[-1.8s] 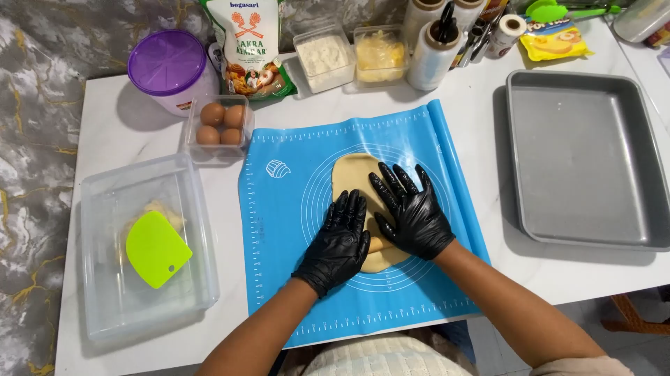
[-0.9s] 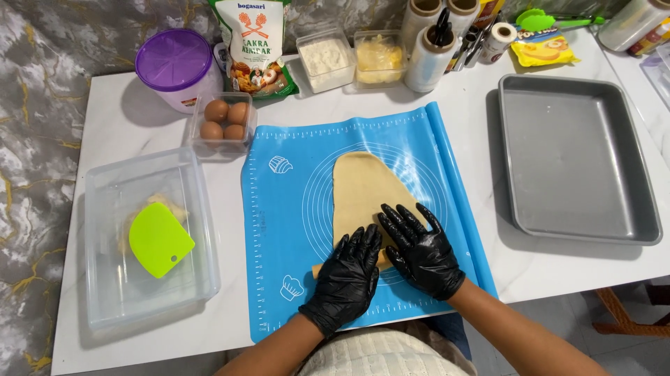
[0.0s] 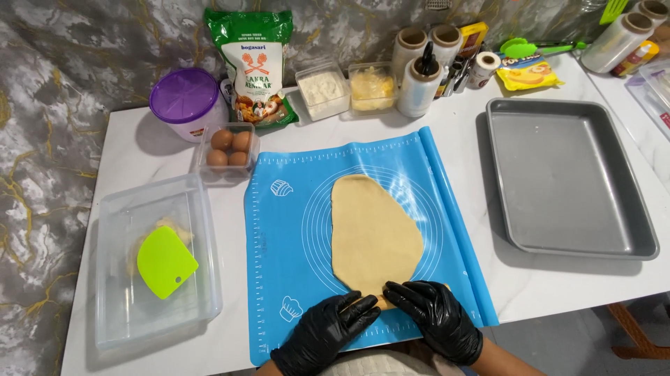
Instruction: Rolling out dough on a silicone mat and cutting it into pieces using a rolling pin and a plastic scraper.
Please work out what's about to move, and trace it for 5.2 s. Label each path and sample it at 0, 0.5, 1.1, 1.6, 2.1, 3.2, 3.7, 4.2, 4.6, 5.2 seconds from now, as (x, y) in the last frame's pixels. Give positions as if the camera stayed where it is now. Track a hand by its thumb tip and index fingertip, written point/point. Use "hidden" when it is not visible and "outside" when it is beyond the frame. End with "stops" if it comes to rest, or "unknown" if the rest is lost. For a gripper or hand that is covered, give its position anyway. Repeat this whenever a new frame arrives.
wooden rolling pin: (385, 301) (381, 230) (382, 201) (386, 189) (386, 184) (359, 211) (340, 194) (332, 187) (330, 184) (319, 161)
flat sheet of dough: (374, 238) (369, 238) (369, 235) (372, 237) (371, 233) (372, 230) (366, 227) stops
left hand: (363, 322)/(377, 304) (364, 246)/(345, 201) (358, 247)/(336, 210) (354, 244)/(333, 207) (351, 237)/(329, 201) (367, 288)/(375, 263) (357, 298)/(372, 269) stops
right hand: (406, 306)/(388, 288) (380, 238)/(376, 209) (353, 182)/(353, 153) (361, 155)/(365, 130) (343, 175)/(343, 146) (342, 227)/(327, 221) (302, 195)/(287, 174) (295, 172)/(285, 149) (312, 179)/(298, 163) (301, 168)/(299, 153)

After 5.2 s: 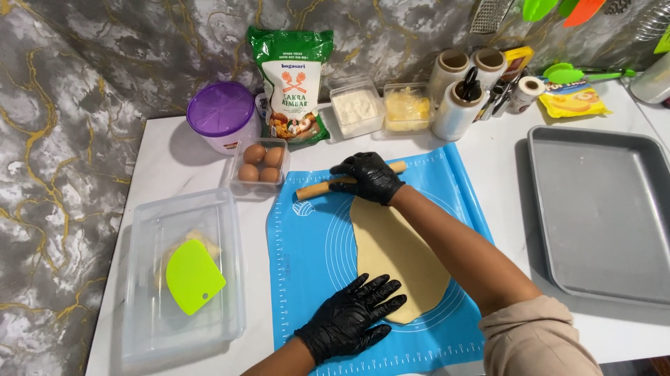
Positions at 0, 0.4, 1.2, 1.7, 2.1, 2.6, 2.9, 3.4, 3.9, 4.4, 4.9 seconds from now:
wooden rolling pin: (351, 181) (364, 175) (387, 266) (379, 277) (380, 286) (375, 288) (372, 298) (379, 314) (382, 333) (391, 267) (395, 267)
left hand: (389, 328)/(405, 298) (387, 329)/(401, 295) (374, 227)/(377, 200) (369, 253)/(368, 223) (360, 254)/(355, 220) (359, 250)/(358, 217) (357, 266)/(359, 235) (353, 296)/(353, 264) (352, 337)/(354, 310) (389, 279)/(382, 254) (382, 253)/(379, 223)
right hand: (332, 187)/(331, 171) (373, 178)/(371, 165) (378, 251)/(378, 231) (375, 274)/(368, 243) (382, 263)/(375, 228) (379, 270)/(367, 239) (375, 289)/(362, 258) (373, 317)/(364, 284) (388, 354)/(365, 330) (392, 254)/(381, 239) (389, 216)/(380, 189)

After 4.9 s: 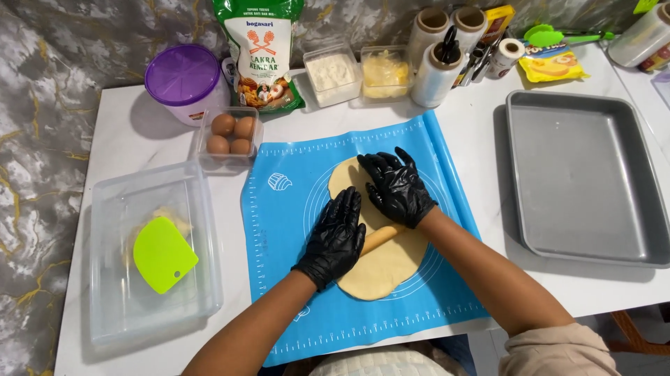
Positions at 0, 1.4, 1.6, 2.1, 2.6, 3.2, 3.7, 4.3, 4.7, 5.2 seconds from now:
wooden rolling pin: (375, 239) (396, 266) (398, 266) (412, 275) (420, 285) (426, 296) (397, 242) (395, 225) (404, 195) (402, 188)
flat sheet of dough: (377, 230) (382, 229) (379, 228) (380, 226) (382, 231) (385, 236) (387, 243) (384, 240) (380, 236) (384, 240)
left hand: (362, 226)/(359, 195) (384, 252)/(379, 219) (390, 257)/(387, 224) (408, 282)/(405, 245) (413, 301)/(416, 260) (402, 323)/(425, 301) (348, 255)/(382, 239) (370, 279)/(372, 242) stops
right hand: (369, 188)/(360, 160) (382, 216)/(375, 184) (386, 217)/(377, 183) (403, 237)/(396, 199) (410, 253)/(406, 214) (424, 294)/(420, 253) (424, 259)/(425, 239) (342, 206)/(346, 175) (348, 173)/(349, 141) (352, 155)/(358, 124)

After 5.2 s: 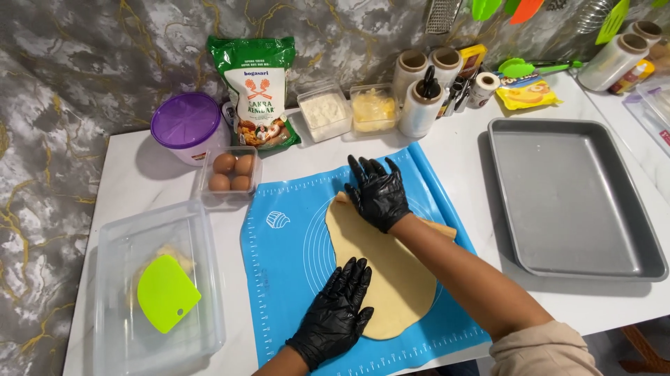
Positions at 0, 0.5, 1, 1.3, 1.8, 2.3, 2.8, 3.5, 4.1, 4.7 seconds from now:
wooden rolling pin: (396, 215) (398, 203) (400, 199) (400, 197) (364, 264) (360, 263) (342, 247) (338, 239) (319, 234) (309, 232)
flat sheet of dough: (381, 266) (379, 261) (380, 265) (380, 264) (378, 262) (378, 264) (373, 257) (374, 259) (366, 252) (369, 256)
blue silicone baking mat: (365, 266) (365, 266) (365, 266) (365, 266) (365, 266) (365, 266) (365, 266) (365, 266) (357, 255) (358, 259)
left hand: (370, 306)/(369, 269) (367, 304)/(368, 267) (367, 306)/(365, 269) (367, 306)/(366, 269) (306, 280)/(317, 262) (382, 311)/(389, 280) (339, 289)/(351, 270) (352, 274)/(363, 251) (319, 270)/(326, 244) (301, 266)/(309, 240)
right hand: (346, 186)/(350, 157) (344, 183)/(346, 156) (371, 166)/(370, 151) (367, 193)/(367, 177) (351, 284)/(336, 288) (337, 217)/(320, 202) (301, 211)/(288, 186) (313, 197)/(295, 183) (279, 196)/(265, 173) (283, 178)/(277, 176)

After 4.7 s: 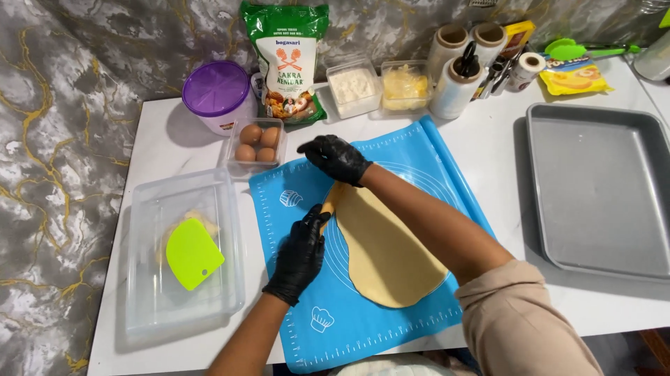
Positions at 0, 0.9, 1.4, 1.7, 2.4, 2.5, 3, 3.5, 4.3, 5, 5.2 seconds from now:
wooden rolling pin: (329, 207) (381, 272) (383, 267) (381, 263) (369, 246) (371, 245) (370, 238) (364, 225) (358, 234) (349, 215) (353, 216)
left hand: (319, 240)/(329, 215) (383, 276)/(373, 242) (370, 262)/(366, 232) (367, 259)/(362, 230) (343, 227)/(340, 199) (351, 234)/(344, 206) (354, 231)/(346, 201) (338, 208)/(335, 181) (347, 210)/(337, 182) (328, 178)/(323, 152) (343, 195)/(334, 168)
right hand: (307, 152)/(301, 149) (383, 231)/(368, 206) (391, 226)/(377, 195) (390, 231)/(379, 197) (374, 191)/(363, 159) (381, 197)/(369, 165) (377, 200)/(364, 167) (364, 175)/(353, 142) (369, 214)/(360, 182) (356, 176)/(345, 140) (368, 175)/(360, 143)

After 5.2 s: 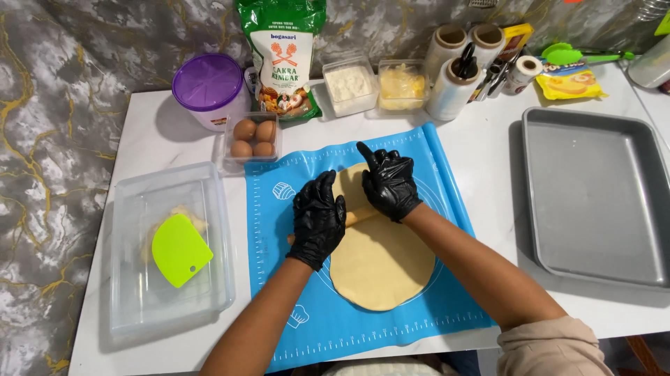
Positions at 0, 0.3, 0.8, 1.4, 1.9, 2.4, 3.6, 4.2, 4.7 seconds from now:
wooden rolling pin: (349, 219) (347, 215) (342, 199) (342, 190) (340, 180) (340, 184) (389, 173) (378, 218) (368, 199)
flat sheet of dough: (380, 239) (378, 240) (377, 240) (380, 239) (380, 236) (382, 237) (393, 224) (401, 225) (396, 218)
blue silicone baking mat: (364, 241) (364, 241) (364, 241) (364, 241) (364, 241) (367, 240) (377, 236) (380, 240) (376, 229)
left hand: (339, 198)/(330, 170) (344, 195)/(334, 169) (325, 161)/(319, 137) (342, 177)/(335, 154) (332, 149)/(327, 132) (338, 239)/(333, 210) (368, 307)/(344, 264) (350, 243)/(325, 209) (348, 248)/(321, 211)
right hand: (365, 178)/(357, 145) (360, 183)/(354, 149) (349, 153)/(341, 118) (349, 176)/(340, 145) (343, 145)/(336, 116) (344, 192)/(335, 174) (396, 180)/(395, 165) (346, 213)/(342, 188) (322, 175)/(318, 146)

